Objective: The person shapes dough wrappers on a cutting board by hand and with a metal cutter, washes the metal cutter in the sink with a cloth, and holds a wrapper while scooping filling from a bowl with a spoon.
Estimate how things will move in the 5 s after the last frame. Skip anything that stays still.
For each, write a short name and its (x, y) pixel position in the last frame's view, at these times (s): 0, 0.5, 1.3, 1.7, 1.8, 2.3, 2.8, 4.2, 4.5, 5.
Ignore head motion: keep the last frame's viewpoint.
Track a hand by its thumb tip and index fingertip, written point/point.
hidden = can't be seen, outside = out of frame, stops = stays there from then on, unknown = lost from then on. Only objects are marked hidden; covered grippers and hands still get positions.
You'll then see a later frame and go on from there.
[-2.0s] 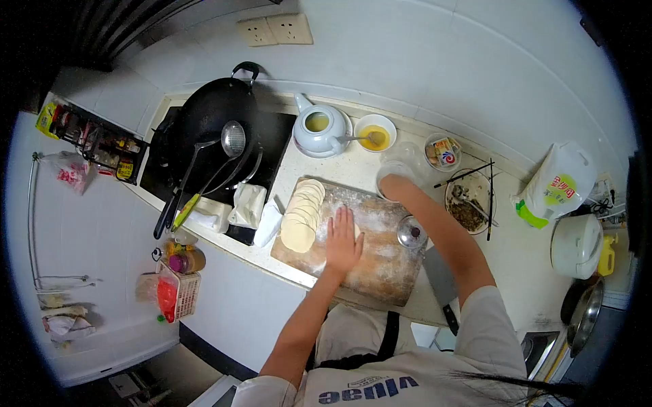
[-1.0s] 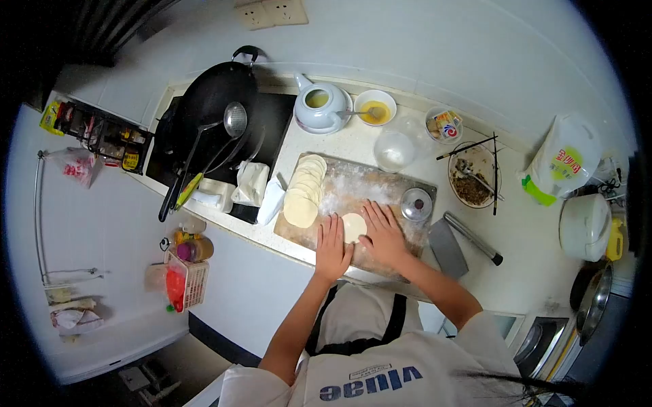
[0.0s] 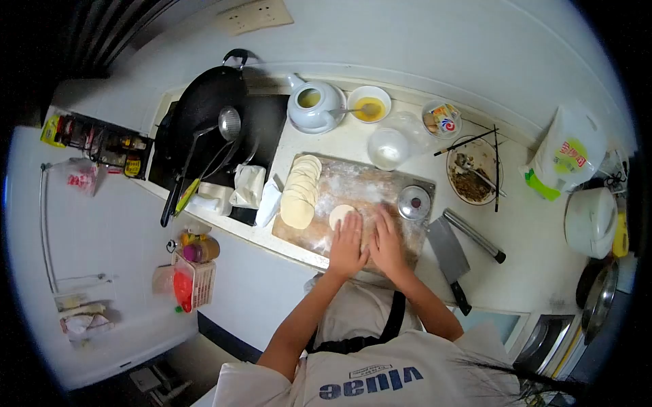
round dough wrapper: (341, 216) (326, 213) (330, 208) (333, 208) (332, 210) (341, 214) (350, 218) (366, 216) (366, 216) hidden
round dough wrapper: (296, 214) (296, 214) (296, 214) (296, 214) (296, 214) (296, 214) (296, 214) (290, 207) (345, 206) (365, 212)
left hand: (367, 242)/(359, 215) (311, 219)/(292, 205) (350, 226)/(331, 202) (350, 225)/(332, 204) (343, 228)/(325, 207) (352, 252)/(331, 227) (364, 239)/(346, 212) (298, 220)/(296, 221) (345, 218)/(339, 207) (379, 223)/(375, 209)
right hand: (373, 233)/(376, 212) (383, 156)/(383, 147) (388, 154)/(393, 155) (372, 166)/(379, 168) (349, 194)/(351, 190) (343, 240)/(332, 216) (383, 190)/(387, 174) (371, 219)/(374, 216) (384, 207)/(390, 211) (395, 213)/(400, 217)

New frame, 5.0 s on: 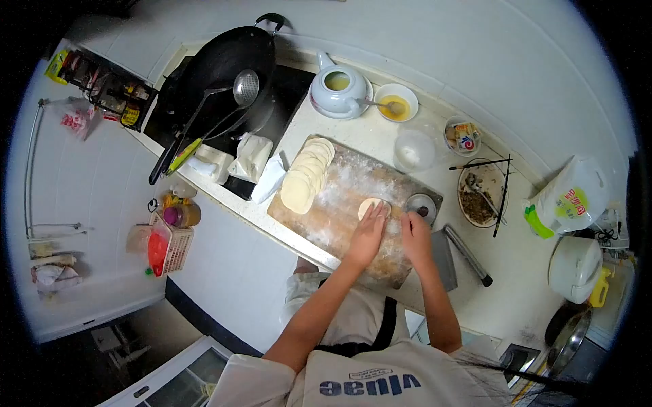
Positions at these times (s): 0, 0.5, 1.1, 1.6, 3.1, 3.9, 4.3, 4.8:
round dough wrapper: (296, 197) (296, 197) (296, 197) (296, 197) (297, 195) (365, 218) (370, 206) (378, 221)
left hand: (383, 224)/(382, 209) (362, 237)/(357, 214) (346, 230)/(337, 208) (293, 194)/(278, 185) (284, 192)/(284, 185) (359, 208)/(364, 208) (354, 192)/(380, 195) (376, 204)/(383, 212)
right hand: (402, 218)/(405, 222) (373, 226)/(378, 206) (361, 232)/(363, 207) (407, 152)/(412, 154) (373, 230)/(374, 208) (373, 211)/(372, 213) (360, 240)/(362, 216) (385, 213)/(386, 206)

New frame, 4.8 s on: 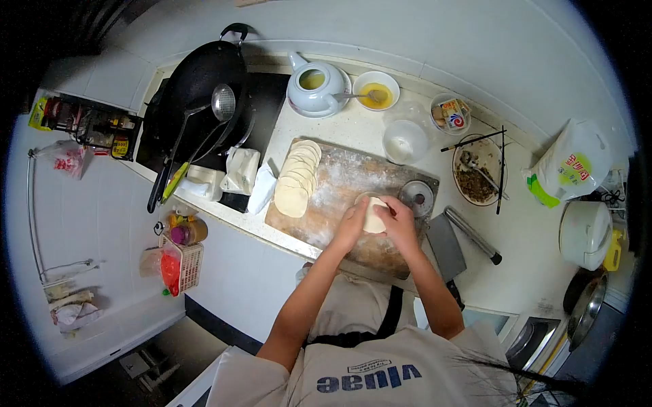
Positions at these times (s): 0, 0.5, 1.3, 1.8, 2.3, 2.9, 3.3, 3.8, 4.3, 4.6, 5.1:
round dough wrapper: (290, 201) (290, 201) (290, 201) (290, 201) (295, 202) (294, 201) (353, 220) (362, 212) stops
round dough wrapper: hidden hidden hidden hidden hidden hidden (289, 197) (289, 197) (289, 197) (289, 199) (311, 214)
left hand: (369, 199)/(378, 206) (337, 201)/(327, 200) (281, 201)/(273, 198) (289, 196)/(281, 194) (286, 194)/(281, 198) (284, 200)/(281, 200) (342, 211)/(338, 205) (312, 208)/(300, 199) (285, 198)/(275, 195) (278, 197)/(274, 200) (295, 204)/(293, 204)
right hand: (380, 206)/(380, 199) (396, 188)/(401, 181) (403, 154)/(406, 153) (381, 184)/(388, 187) (360, 242)/(359, 214) (374, 225)/(377, 199) (358, 214)/(356, 204) (393, 188)/(399, 183) (407, 151)/(410, 152) (402, 152)/(405, 152) (368, 199)/(374, 200)

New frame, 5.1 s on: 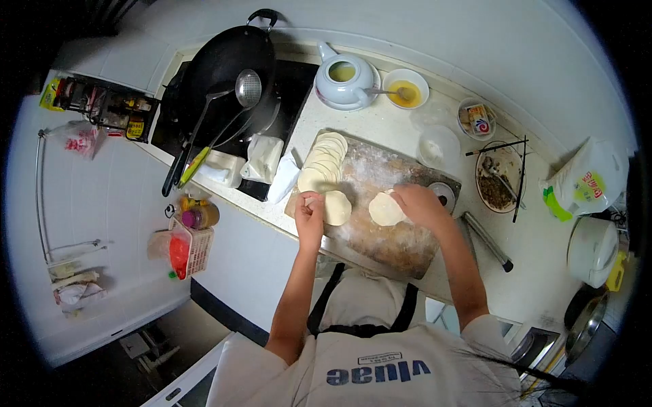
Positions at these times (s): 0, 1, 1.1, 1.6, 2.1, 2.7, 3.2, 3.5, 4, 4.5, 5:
round dough wrapper: (335, 208) (384, 209) (384, 209) hidden hidden hidden hidden hidden hidden hidden hidden
small stack of dough wrappers: hidden (389, 207) (389, 207) (393, 208) (386, 206) (357, 232) (376, 225) (380, 218) (386, 213) (385, 211) (380, 210)
left hand: (320, 196)/(317, 197) (371, 210)/(362, 195) (374, 212)/(367, 199) (387, 217)/(380, 198) (350, 199)/(374, 193) (336, 204)/(360, 197) (360, 210)/(370, 210) (367, 211)/(366, 202) (377, 208)/(373, 188) (353, 193)/(343, 178) (308, 182)/(298, 177)
right hand: (393, 197)/(399, 198) (401, 209)/(409, 195) (401, 208)/(409, 194) (400, 209)/(407, 196) (390, 220)/(394, 208) (372, 235)/(373, 222) (397, 212)/(399, 209) (400, 213)/(405, 201) (408, 209)/(409, 190) (403, 218)/(405, 198) (436, 164)/(440, 156)

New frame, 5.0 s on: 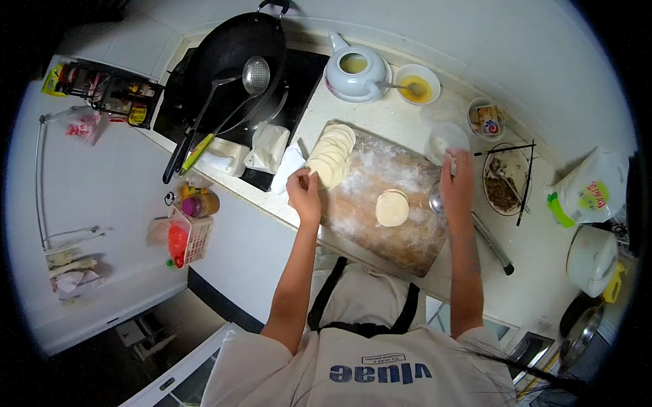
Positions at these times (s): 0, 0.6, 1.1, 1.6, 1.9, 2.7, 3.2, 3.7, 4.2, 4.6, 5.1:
round dough wrapper: (320, 172) (319, 174) (337, 192) (391, 214) (389, 205) stops
left hand: (313, 173)/(304, 169) (304, 170)/(302, 171) (316, 191)/(317, 189) (384, 204)/(375, 189) (355, 201)/(344, 187) (314, 171)/(307, 165) (314, 169)/(307, 164) (314, 175)/(306, 168) (305, 179)/(301, 168) (308, 186)/(300, 172) (310, 178)/(306, 168)
right hand: (446, 162)/(450, 155) (437, 146)/(440, 150) (403, 196)/(411, 199) (394, 206)/(396, 204) (425, 188)/(431, 186) (436, 145)/(439, 146) (392, 219)/(395, 196) (380, 220)/(384, 194) (319, 176)/(310, 160) (314, 172)/(315, 168) (336, 171)/(335, 159)

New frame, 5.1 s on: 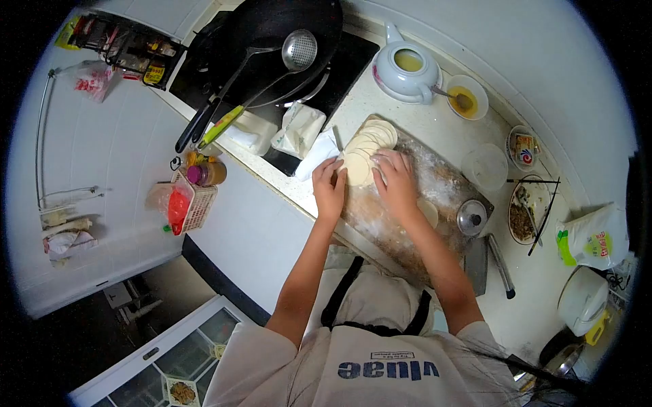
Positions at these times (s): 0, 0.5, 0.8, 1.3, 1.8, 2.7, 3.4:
round dough wrapper: (357, 170) (360, 173) (360, 173) (342, 176) (403, 219) (426, 216) (426, 216)
round dough wrapper: hidden hidden hidden (358, 165) (358, 165) (360, 168) (335, 210)
left hand: (343, 172)/(340, 161) (353, 170)/(355, 152) (356, 164)/(354, 152) (333, 184)/(337, 173) (396, 223)/(392, 223) (356, 161)/(353, 149) (342, 211)/(347, 198)
right hand: (374, 171)/(375, 158) (368, 176)/(364, 158) (367, 166)/(368, 158) (340, 189)/(341, 183) (410, 221)/(414, 219) (371, 173)/(375, 156) (352, 209)/(353, 203)

